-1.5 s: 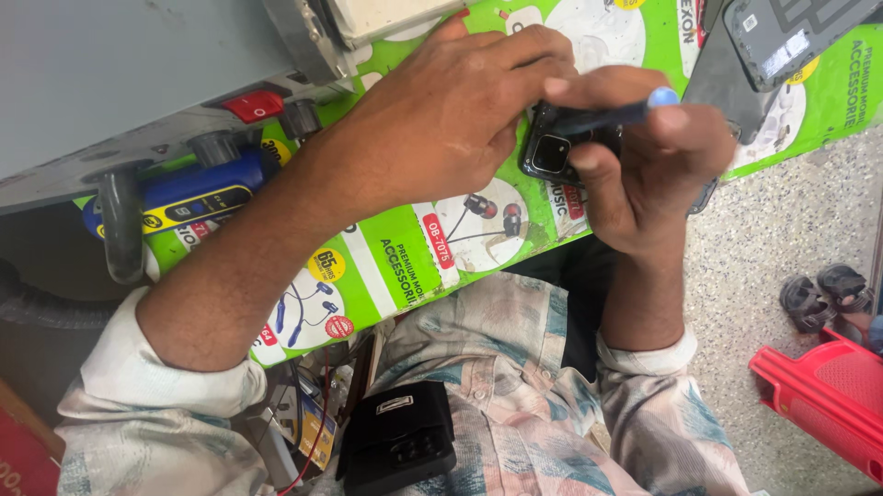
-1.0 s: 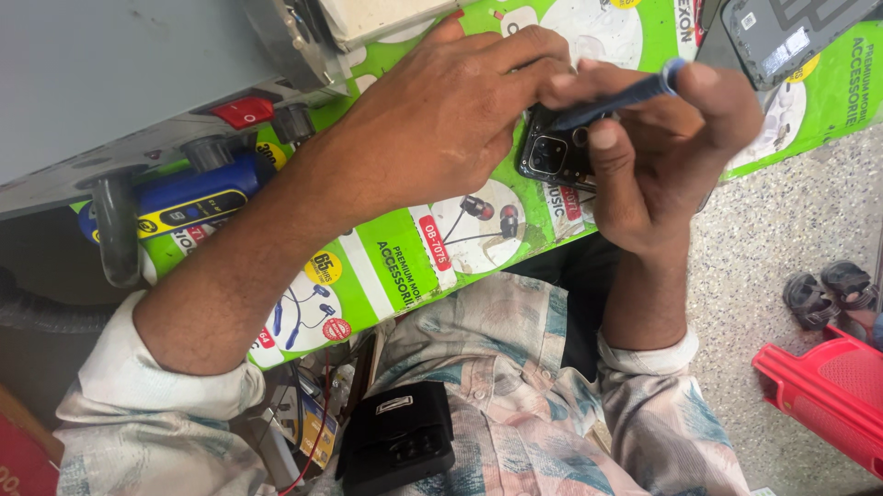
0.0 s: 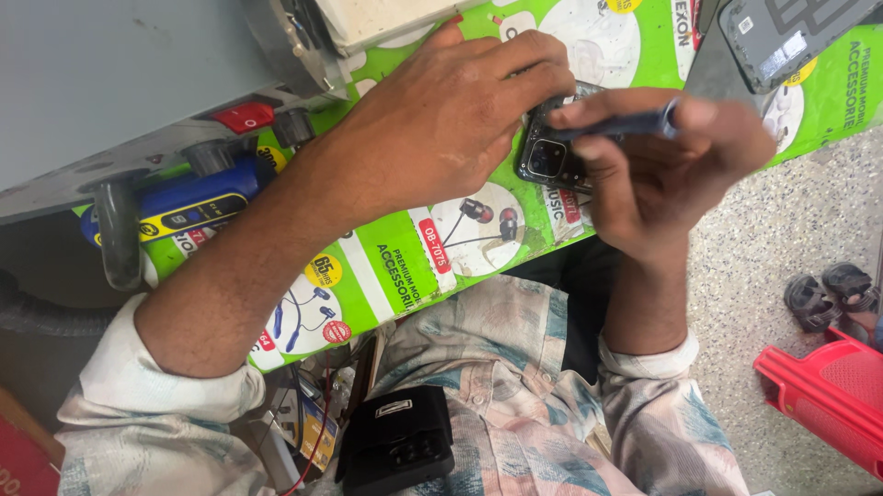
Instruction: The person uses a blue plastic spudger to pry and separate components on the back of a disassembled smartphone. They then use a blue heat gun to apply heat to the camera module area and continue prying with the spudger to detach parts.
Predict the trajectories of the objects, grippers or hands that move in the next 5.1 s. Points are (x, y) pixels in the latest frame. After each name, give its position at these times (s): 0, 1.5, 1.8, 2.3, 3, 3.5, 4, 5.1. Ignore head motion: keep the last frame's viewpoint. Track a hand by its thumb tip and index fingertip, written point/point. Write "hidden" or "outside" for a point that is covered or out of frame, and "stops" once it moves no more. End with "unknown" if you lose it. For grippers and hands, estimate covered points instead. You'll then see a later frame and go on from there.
blue precision screwdriver (spudger): (615, 125) (632, 107) (626, 116) (598, 142) (603, 130) (608, 116) (603, 116) (602, 127)
smartphone with back removed: (585, 146) (578, 149) (575, 151) (588, 153) (571, 147) stops
left hand: (504, 127)/(556, 92) (508, 124)/(561, 84) (509, 125)/(561, 84) (506, 121)/(555, 86) (506, 124)/(556, 89) (519, 137)/(532, 130) (514, 136)/(535, 125) (517, 137)/(535, 119)
right hand: (577, 154)/(676, 116) (572, 123)/(705, 90) (573, 130)/(705, 94) (555, 151)/(663, 138) (565, 143)/(659, 106) (562, 130)/(665, 93) (556, 149)/(642, 104) (556, 154)/(643, 122)

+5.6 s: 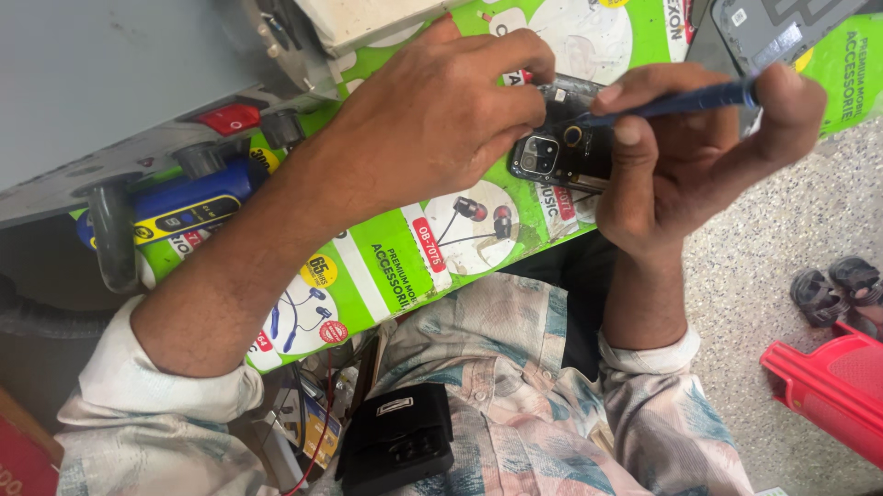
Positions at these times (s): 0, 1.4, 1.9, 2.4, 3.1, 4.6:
blue precision screwdriver (spudger): (671, 105) (691, 78) (680, 81) (656, 78) (651, 84) (716, 90)
smartphone with back removed: (590, 139) (605, 144) (596, 158) (591, 156) (595, 155) (592, 95)
left hand: (514, 134)/(520, 126) (503, 147)/(506, 127) (508, 189)/(503, 158) (495, 181)/(499, 157) (334, 96)/(319, 54) (508, 180)/(541, 92)
right hand: (616, 116)/(767, 86) (630, 102)/(808, 56) (622, 112)/(783, 50) (610, 115)/(757, 54) (616, 111)/(762, 51) (673, 99)/(863, 68)

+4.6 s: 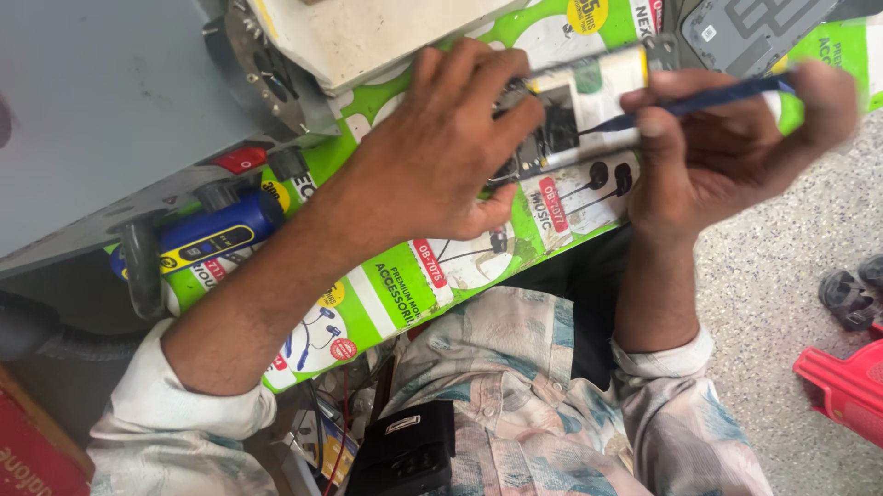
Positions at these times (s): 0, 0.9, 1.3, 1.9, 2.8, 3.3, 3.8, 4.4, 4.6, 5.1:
blue precision screwdriver (spudger): (687, 103) (598, 145) (570, 166) (569, 164) (595, 139) (587, 158) (564, 153) (587, 149) (577, 153) (642, 126)
smartphone with back removed: (573, 113) (571, 97) (554, 100) stops
left hand: (501, 195)/(525, 113) (499, 198)/(532, 110) (532, 173)/(568, 152) (545, 179)/(527, 144) (517, 212)/(533, 134) (516, 215)/(531, 141) stops
right hand: (650, 112)/(818, 77) (580, 154)/(652, 124) (530, 192)/(601, 165) (538, 199)/(619, 157) (584, 169)/(645, 128) (564, 185)/(625, 146) (548, 192)/(617, 147) (559, 159)/(647, 123) (553, 170)/(631, 138) (589, 139)/(720, 113)

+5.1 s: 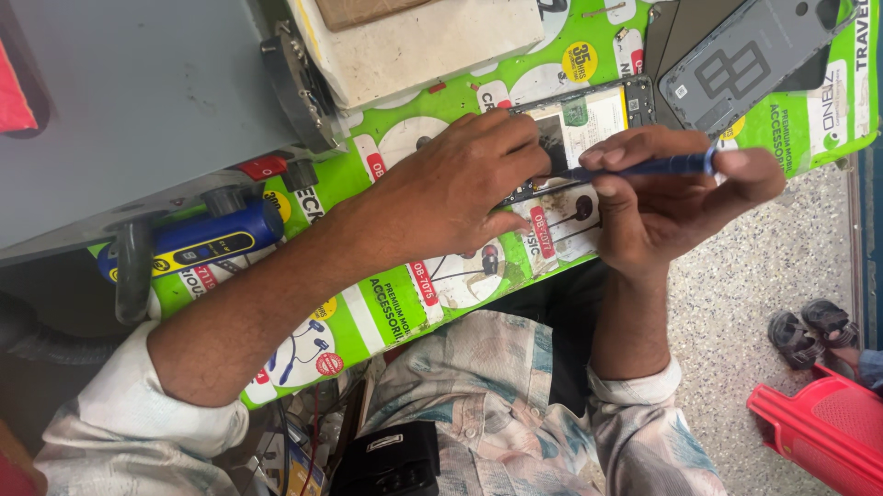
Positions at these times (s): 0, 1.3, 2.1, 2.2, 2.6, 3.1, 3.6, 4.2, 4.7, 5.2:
blue precision screwdriver (spudger): (642, 167) (662, 140) (573, 195) (571, 209) (579, 208) (571, 210) (568, 214) (573, 202) (565, 203) (564, 196)
left hand: (524, 237)/(539, 173) (522, 196)/(506, 159) (246, 130)/(228, 76) (244, 131)/(232, 85) (505, 275)/(506, 243) (532, 224)/(561, 197) (533, 218)/(555, 204) (539, 206)/(570, 183) (557, 235)/(537, 178) (471, 204)/(512, 145)
right hand: (594, 176)/(709, 159) (619, 148)/(731, 134) (563, 200)/(622, 190) (550, 226)/(619, 206) (571, 229)/(626, 207) (562, 230)/(634, 212) (543, 236)/(595, 206) (563, 217)/(601, 191) (554, 209)/(594, 182) (559, 221)/(606, 177)

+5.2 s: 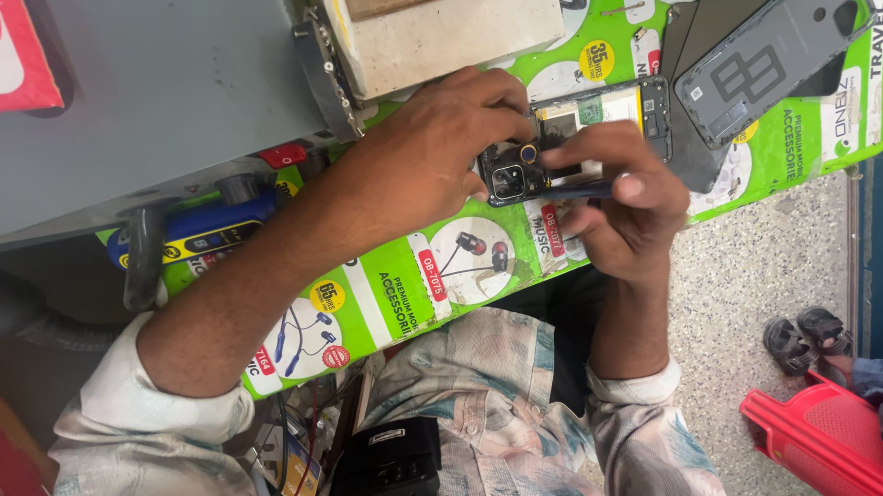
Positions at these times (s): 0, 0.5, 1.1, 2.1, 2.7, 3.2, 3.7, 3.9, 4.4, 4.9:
blue precision screwdriver (spudger): (577, 190) (596, 189) (600, 184) (680, 157) (657, 150) (657, 150) (614, 157) (597, 162) (580, 188) (583, 203)
smartphone with back removed: (574, 136) (582, 134) (586, 134) (587, 136) (589, 135) (587, 137) (596, 129) stops
left hand: (480, 197)/(525, 137) (492, 187)/(526, 129) (491, 189)/(525, 124) (492, 192)/(530, 127) (518, 184)/(503, 182) (526, 178)/(505, 173) (426, 81)/(467, 17) (351, 97)/(379, 39) (318, 114)/(331, 82) (541, 187)/(574, 171)
right hand: (569, 216)/(622, 172) (589, 201)/(638, 166) (604, 203)/(663, 168) (664, 161)/(783, 142) (633, 150)/(740, 144) (644, 146)/(751, 145) (584, 168)/(678, 148) (571, 173)/(662, 154) (562, 197)/(640, 185) (562, 208)/(630, 201)

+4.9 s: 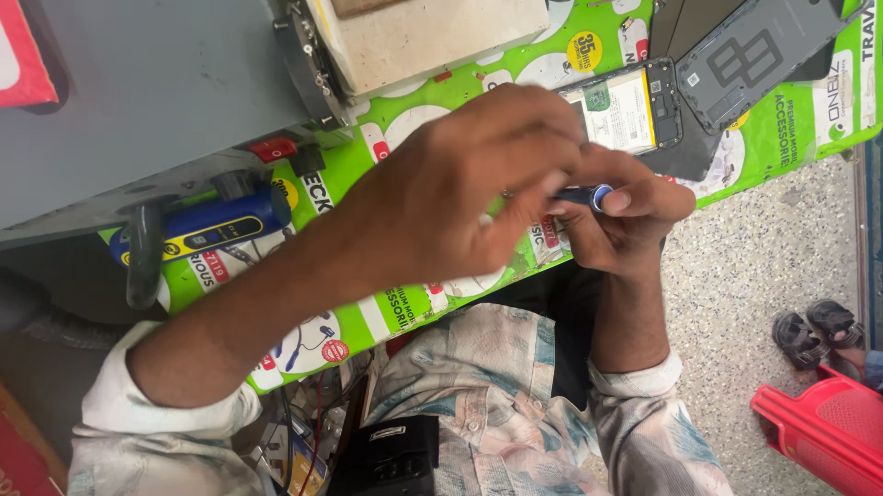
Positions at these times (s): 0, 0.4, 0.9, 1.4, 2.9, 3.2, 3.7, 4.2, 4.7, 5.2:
blue precision screwdriver (spudger): (575, 196) (548, 204) (559, 186) (547, 191) (552, 189) (546, 186) (545, 189) (545, 181) (552, 188) (544, 187)
left hand: (529, 178)/(560, 161) (488, 158)/(520, 128) (497, 204)/(539, 174) (521, 213)/(520, 174) (521, 207)/(500, 178) (486, 205)/(507, 156) (486, 199)/(512, 150) (486, 200)/(506, 155) (489, 202)/(508, 155) (489, 201)/(511, 150)
right hand: (556, 201)/(621, 191) (507, 211)/(580, 202) (538, 198)/(603, 180) (539, 196)/(575, 182) (528, 198)/(574, 176) (528, 203)/(570, 171) (525, 203)/(574, 173) (538, 201)/(569, 168) (536, 202)/(586, 170) (530, 214)/(585, 174)

